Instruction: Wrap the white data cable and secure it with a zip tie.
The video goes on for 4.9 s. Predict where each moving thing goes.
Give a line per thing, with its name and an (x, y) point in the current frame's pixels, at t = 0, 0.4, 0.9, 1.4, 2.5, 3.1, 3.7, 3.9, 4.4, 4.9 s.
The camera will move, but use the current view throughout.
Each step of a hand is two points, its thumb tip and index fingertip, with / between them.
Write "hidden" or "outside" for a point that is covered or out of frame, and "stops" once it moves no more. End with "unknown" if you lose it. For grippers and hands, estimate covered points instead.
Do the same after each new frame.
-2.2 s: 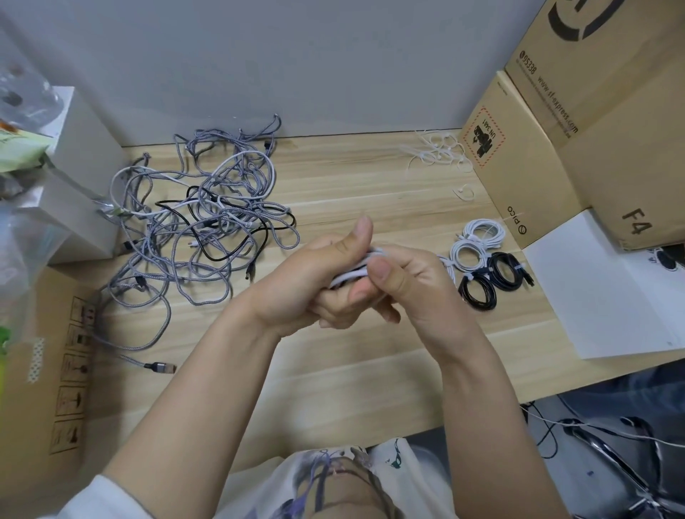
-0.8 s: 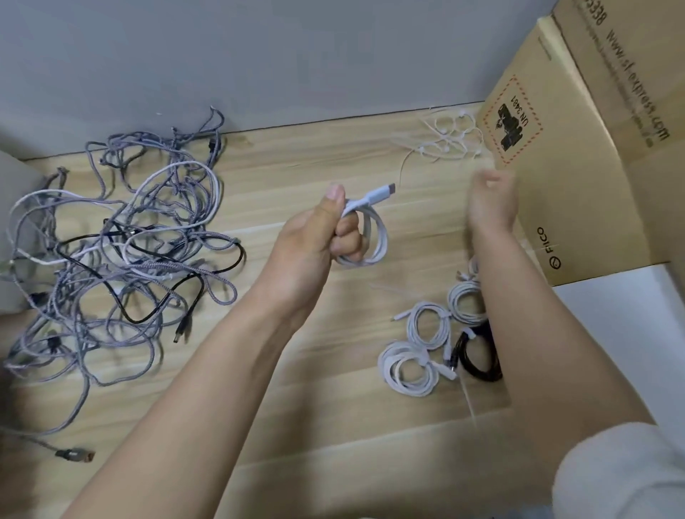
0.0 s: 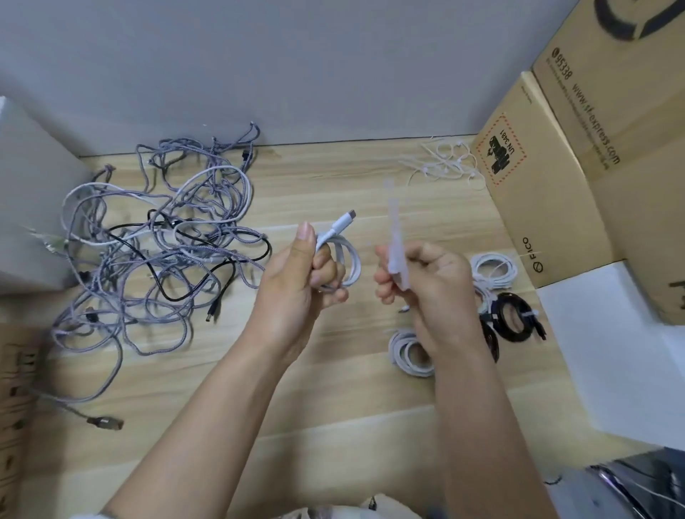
coiled white data cable: (337, 255) (326, 325) (295, 356) (281, 358) (284, 371) (263, 355) (268, 350) (268, 351) (236, 345) (261, 337)
translucent white zip tie: (396, 244) (317, 310) (312, 325) (241, 385) (292, 382) (254, 403) (265, 390) (263, 390) (236, 400) (277, 381)
left hand: (311, 219)/(317, 267) (312, 306)/(333, 358) (317, 380)/(316, 384) (309, 348)/(273, 377) (326, 364)/(298, 414) (300, 338)/(287, 387) (295, 354)/(288, 366) (299, 346)/(282, 377) (292, 333)/(244, 391) (303, 351)/(275, 377)
right hand: (374, 251)/(372, 256) (337, 325)/(359, 350) (320, 361)/(323, 396) (296, 392)/(300, 395) (284, 427)/outside (289, 407)/(299, 512) (288, 377)/(304, 494) (287, 374)/(303, 488) (263, 371)/(254, 501) (295, 352)/(294, 436)

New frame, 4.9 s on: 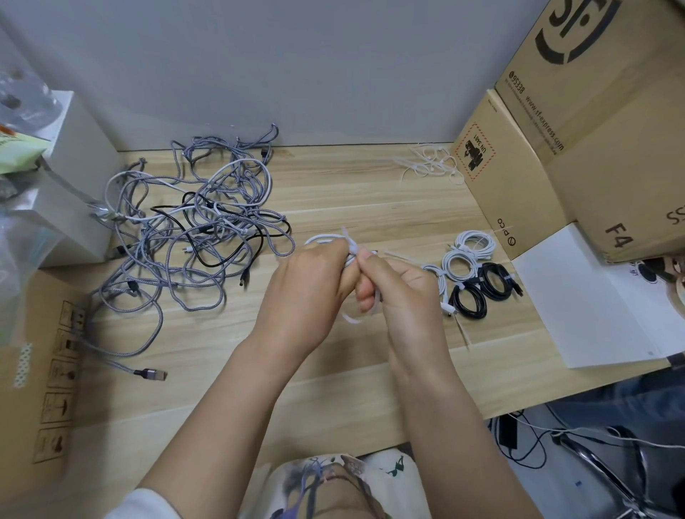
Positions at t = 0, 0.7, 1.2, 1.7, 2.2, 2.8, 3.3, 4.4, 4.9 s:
coiled white data cable: (330, 245) hidden hidden (380, 308) (365, 310) (367, 317) hidden (351, 276) (329, 274)
translucent white zip tie: (354, 257) (382, 293) (382, 255) (384, 236) (414, 216) (324, 264) (350, 258) (363, 294) hidden
left hand: (360, 255)/(340, 274) (404, 299)/(382, 320) (387, 287)/(374, 317) (406, 315)/(399, 318) (378, 292)/(377, 302) (373, 298)/(379, 307) (365, 262)/(362, 287) (386, 311)/(353, 304) (370, 313)/(349, 300)
right hand: (358, 249)/(368, 293) (384, 229)/(391, 235) (373, 228)/(370, 232) (383, 230)/(373, 233) (414, 218)/(409, 235) (329, 274)/(338, 289) (373, 264)/(372, 282) (359, 296)/(384, 304) (339, 301)/(341, 305)

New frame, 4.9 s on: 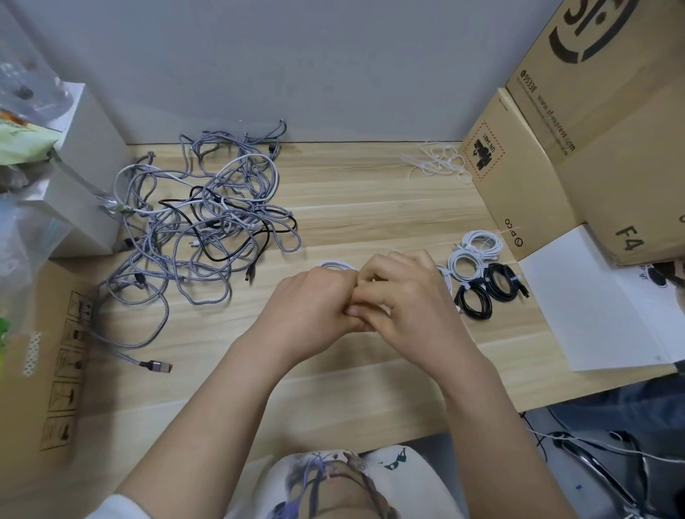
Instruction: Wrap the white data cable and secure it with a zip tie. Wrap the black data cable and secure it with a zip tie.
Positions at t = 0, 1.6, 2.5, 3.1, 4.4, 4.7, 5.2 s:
coiled white data cable: (337, 270) (391, 314) (438, 316) (349, 287) stops
translucent white zip tie: hidden (329, 299) (353, 309) (370, 316) stops
black data cable: (226, 227) (226, 227) (226, 227) (226, 227) (265, 254) (264, 245) (271, 214)
loose white data cable: (209, 183) (209, 183) (209, 183) (209, 183) (209, 183) (201, 191) (191, 181)
left hand: (376, 310)/(356, 296) (365, 329)/(368, 326) (394, 327)/(400, 319) (244, 292)/(248, 284) (269, 249)/(270, 251) (223, 199)/(229, 197) (302, 220)/(304, 224)
right hand: (346, 297)/(348, 302) (372, 319)/(377, 314) (422, 323)/(445, 304) (255, 280)/(265, 268) (334, 222)/(316, 239) (327, 252)/(337, 278) (286, 224)/(281, 229)

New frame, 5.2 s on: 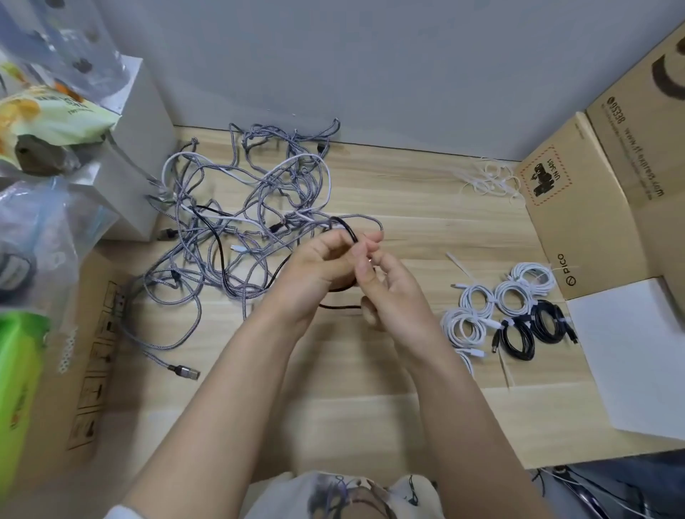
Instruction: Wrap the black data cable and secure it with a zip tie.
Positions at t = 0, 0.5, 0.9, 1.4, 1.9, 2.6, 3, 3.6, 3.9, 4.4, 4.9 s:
black data cable: (345, 241) (373, 285) (366, 304) (362, 315) (376, 256) (380, 278) (408, 266) (443, 291) (417, 308) (401, 320) (421, 370)
loose white data cable: (253, 185) (253, 185) (262, 200) (255, 199) (257, 191) (256, 195) (253, 174) (271, 197) stops
left hand: (369, 245)/(372, 251) (301, 216)/(305, 222) (367, 217)/(366, 232) (348, 230)/(344, 239) (313, 212)/(327, 217) (330, 238)/(333, 249) (280, 203)/(280, 201) (369, 306)/(377, 326) (379, 268)/(391, 298) (366, 267)/(382, 296) (422, 278)/(470, 292)
right hand: (352, 249)/(346, 254) (427, 268)/(466, 325) (359, 282)/(378, 277) (361, 271)/(389, 323) (363, 255)/(365, 294) (370, 252)/(369, 273) (413, 242)/(423, 273) (448, 263)/(453, 289) (421, 285)/(420, 297) (378, 323)/(376, 321) (410, 274)/(400, 279)

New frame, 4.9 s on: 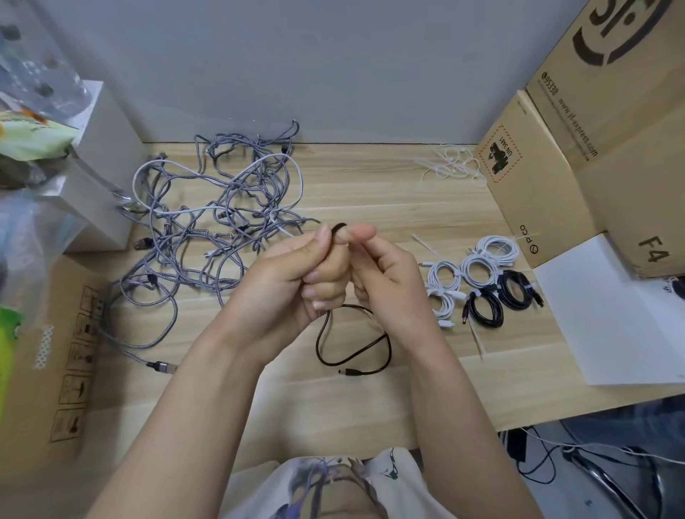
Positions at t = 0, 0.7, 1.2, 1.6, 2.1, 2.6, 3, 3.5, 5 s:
black data cable: (348, 316) (327, 293) (342, 312) (336, 251) (327, 261) (351, 264) (347, 272) (311, 252) (287, 244)
left hand: (337, 231)/(380, 239) (343, 240)/(340, 198) (347, 244)/(356, 302) (333, 208)/(375, 217) (337, 224)/(340, 184) (352, 253)/(366, 279) (343, 236)/(338, 274) (324, 207)/(342, 204) (286, 190)/(307, 202)
right hand: (345, 240)/(329, 241) (312, 289)/(317, 304) (336, 270)/(357, 259) (346, 241)/(325, 240) (317, 287)/(313, 301) (344, 265)/(366, 263) (359, 236)/(362, 242) (313, 303)/(313, 320) (303, 290)/(304, 313)

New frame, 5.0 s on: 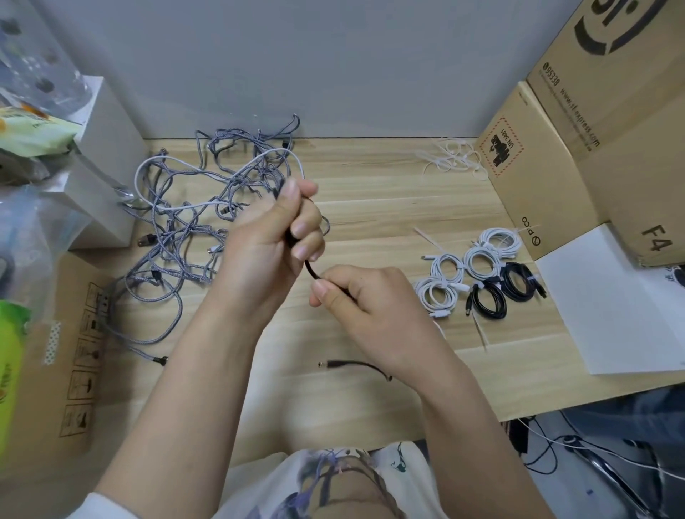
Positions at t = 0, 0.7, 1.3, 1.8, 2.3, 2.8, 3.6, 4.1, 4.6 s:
black data cable: (294, 235) (344, 275) (298, 227) (336, 249) (340, 272) (356, 243) (375, 173) (366, 185) (366, 202)
left hand: (293, 181)/(314, 193) (350, 224)/(350, 304) (274, 165)/(301, 174) (363, 235)/(364, 256) (358, 216)/(363, 295) (366, 183)/(350, 262) (370, 156)/(367, 177) (354, 168)/(357, 184) (356, 184)/(358, 200)
right hand: (312, 281)/(312, 303) (357, 252)/(368, 259) (319, 274)/(319, 289) (320, 288)/(326, 298) (341, 243)/(358, 234) (358, 198)/(348, 262) (410, 143)/(408, 151) (421, 195)/(422, 200) (412, 204)/(418, 197)

